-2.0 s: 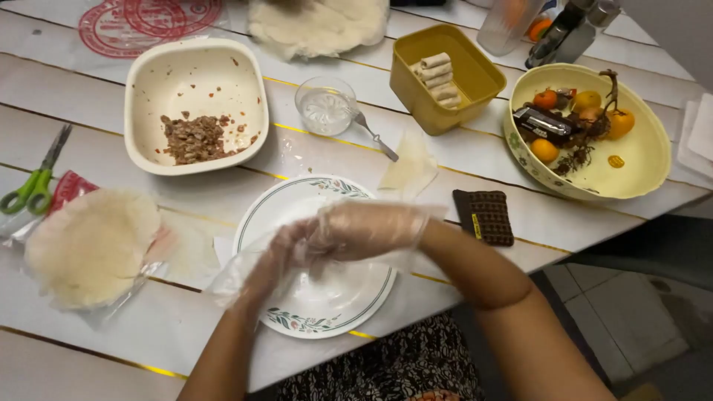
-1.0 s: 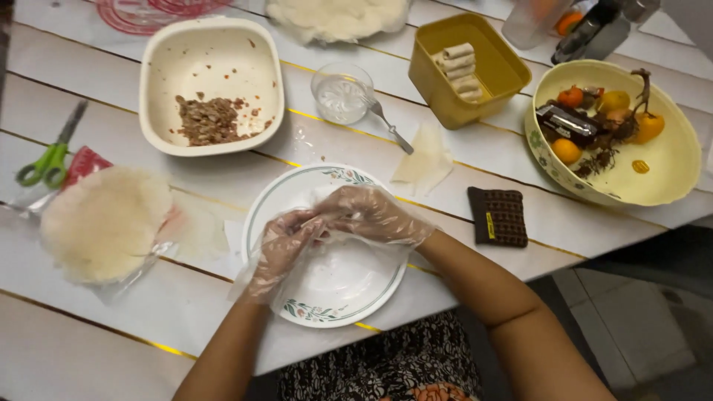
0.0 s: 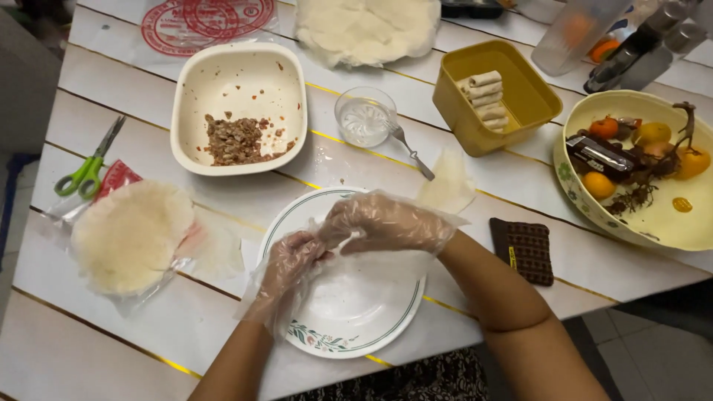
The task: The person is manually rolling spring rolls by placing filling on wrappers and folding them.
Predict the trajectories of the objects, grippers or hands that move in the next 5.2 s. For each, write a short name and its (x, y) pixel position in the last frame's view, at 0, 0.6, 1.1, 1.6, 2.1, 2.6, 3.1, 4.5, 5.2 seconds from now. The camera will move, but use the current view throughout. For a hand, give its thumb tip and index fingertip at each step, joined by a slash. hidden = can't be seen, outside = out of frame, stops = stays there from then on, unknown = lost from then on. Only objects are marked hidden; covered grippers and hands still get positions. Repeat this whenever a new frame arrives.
rolled spring roll: (323, 236) (311, 229) (319, 229) (304, 226) (317, 226) (319, 217) stops
left hand: (319, 241)/(324, 238) (322, 230)/(316, 219) (320, 233)/(310, 222) (313, 233)/(299, 216) (312, 233)/(306, 220) (323, 232)/(317, 217) (319, 226)/(313, 213) (316, 224)/(309, 216) (314, 224)/(308, 218)
right hand: (341, 256)/(319, 237) (331, 234)/(312, 225) (327, 243)/(307, 221) (319, 230)/(308, 216) (325, 234)/(313, 219) (321, 218)/(309, 199) (323, 227)/(312, 214) (322, 227)/(306, 214) (322, 222)/(312, 208)

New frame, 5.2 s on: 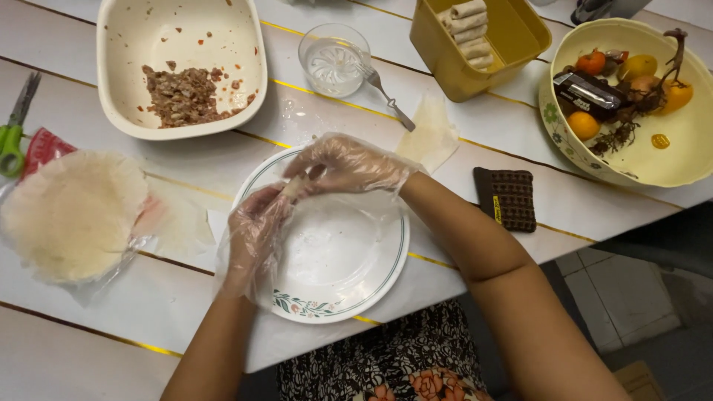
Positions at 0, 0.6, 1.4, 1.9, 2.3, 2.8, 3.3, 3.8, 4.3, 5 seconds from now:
rolled spring roll: (294, 187) (287, 190) (291, 187) (290, 188) (292, 190) (399, 38) (492, 27) (480, 33) stops
left hand: (288, 193)/(281, 186) (289, 195)/(280, 184) (293, 201)/(281, 186) (291, 196)/(285, 184) (287, 191)/(281, 183) (268, 191)/(277, 180) (263, 196)/(272, 182) (256, 197)/(269, 187) (252, 201)/(271, 185) (81, 200)/(86, 169)
right hand: (296, 193)/(283, 178) (300, 191)/(286, 177) (298, 197)/(284, 184) (299, 194)/(284, 186) (299, 193)/(283, 183) (419, 30)/(415, 24) (510, 27)/(502, 13) (497, 41)/(489, 18) (518, 8)/(507, 11) (365, 197)/(343, 186)

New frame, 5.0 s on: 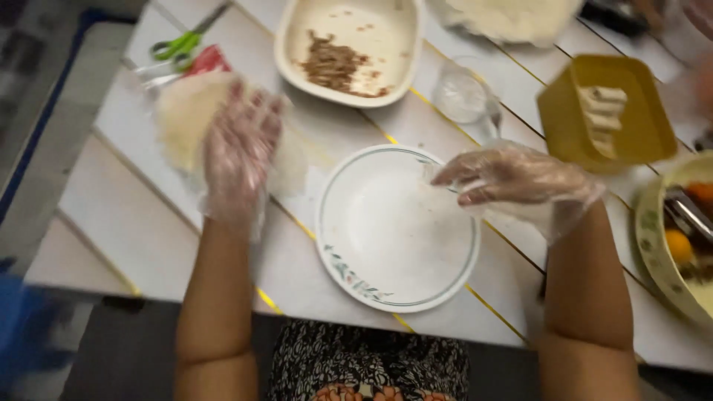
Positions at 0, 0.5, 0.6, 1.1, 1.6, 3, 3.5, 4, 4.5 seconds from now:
stack of round wrappers: (192, 120) (192, 120) (192, 120) (199, 107) (216, 102) (202, 99) stops
thin translucent wrapper sheet: (292, 162) (292, 162) (292, 162) (292, 162) (292, 162) (292, 162) (240, 155) (255, 150) (240, 115)
left hand: (226, 104)/(238, 83) (86, 88)/(16, 53) (82, 84)/(18, 46) (95, 80)/(43, 39) (186, 98)/(188, 93) (66, 78)/(53, 62) (74, 72)/(85, 62) (100, 74)/(100, 64) (210, 115)/(212, 92)
right hand: (454, 203)/(433, 187) (279, 136)/(278, 143) (270, 136)/(257, 136) (243, 118)/(232, 118) (247, 91)/(238, 91) (232, 125)/(235, 115) (250, 148)/(261, 160) (277, 146)/(270, 151) (264, 91)/(252, 88)

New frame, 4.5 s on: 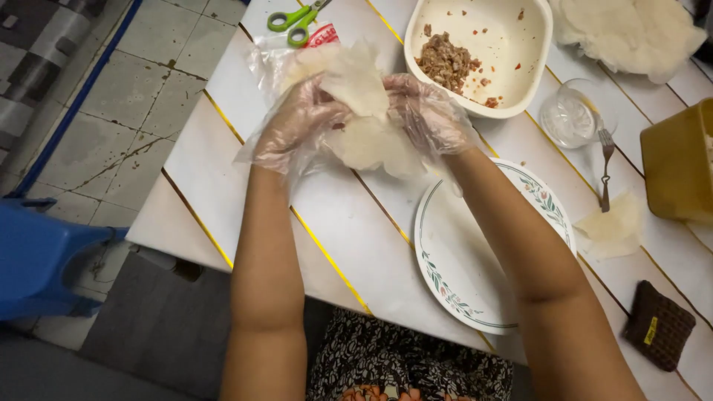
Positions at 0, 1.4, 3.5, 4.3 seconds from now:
thin translucent wrapper sheet: (365, 111) (365, 107) (379, 97) (367, 107)
left hand: (350, 109)/(354, 86) (336, 83)/(338, 64) (359, 95)/(347, 84) (345, 80)/(346, 74)
right hand: (406, 93)/(385, 86) (386, 102)/(380, 72) (419, 88)/(400, 83) (382, 111)/(396, 56)

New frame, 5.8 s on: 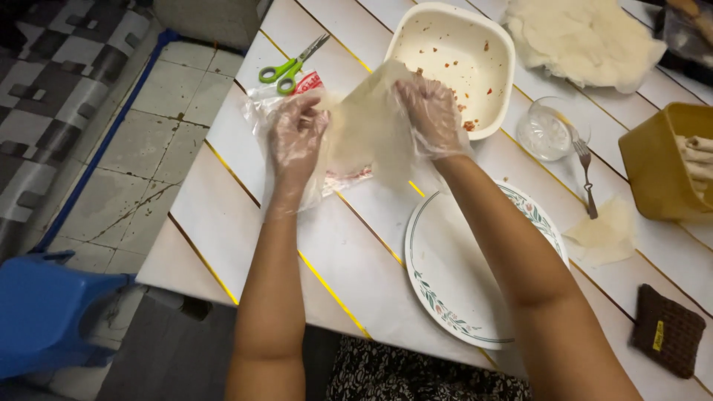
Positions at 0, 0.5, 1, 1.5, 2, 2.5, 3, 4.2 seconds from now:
thin translucent wrapper sheet: (370, 128) (364, 142) (347, 154) (354, 119) (346, 148) (352, 161) (352, 156) (374, 117)
left hand: (330, 114)/(320, 99) (349, 141)/(340, 117) (322, 131)/(322, 113) (338, 116)/(308, 77) (349, 136)/(337, 117) (353, 141)/(346, 126) (356, 137)/(357, 120) (350, 138)/(327, 149)
right hand: (392, 89)/(393, 99) (377, 91)/(361, 76) (358, 153)/(353, 120) (374, 118)/(366, 71) (361, 145)/(352, 102) (351, 145)/(350, 119) (351, 130)/(346, 109) (393, 76)/(394, 81)

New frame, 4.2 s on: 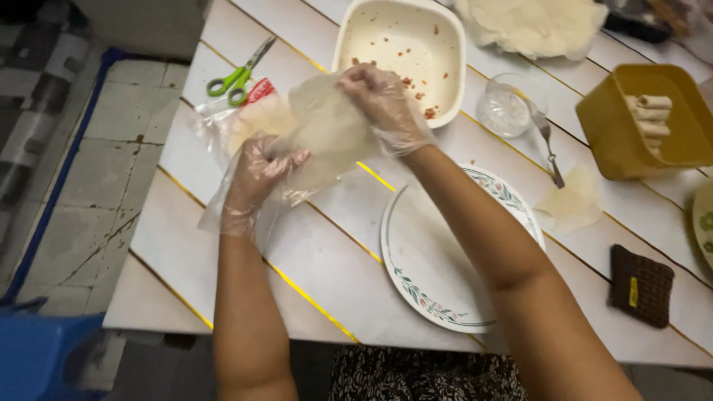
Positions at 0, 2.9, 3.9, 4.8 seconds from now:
thin translucent wrapper sheet: (329, 128) (582, 46) (490, 230) (456, 239)
left hand: (307, 153)/(284, 168) (259, 130)/(237, 105) (464, 240)/(464, 227) (368, 153)/(384, 144)
right hand: (341, 83)/(343, 88) (588, 31)/(592, 20) (529, 221)/(514, 203) (412, 96)/(402, 97)

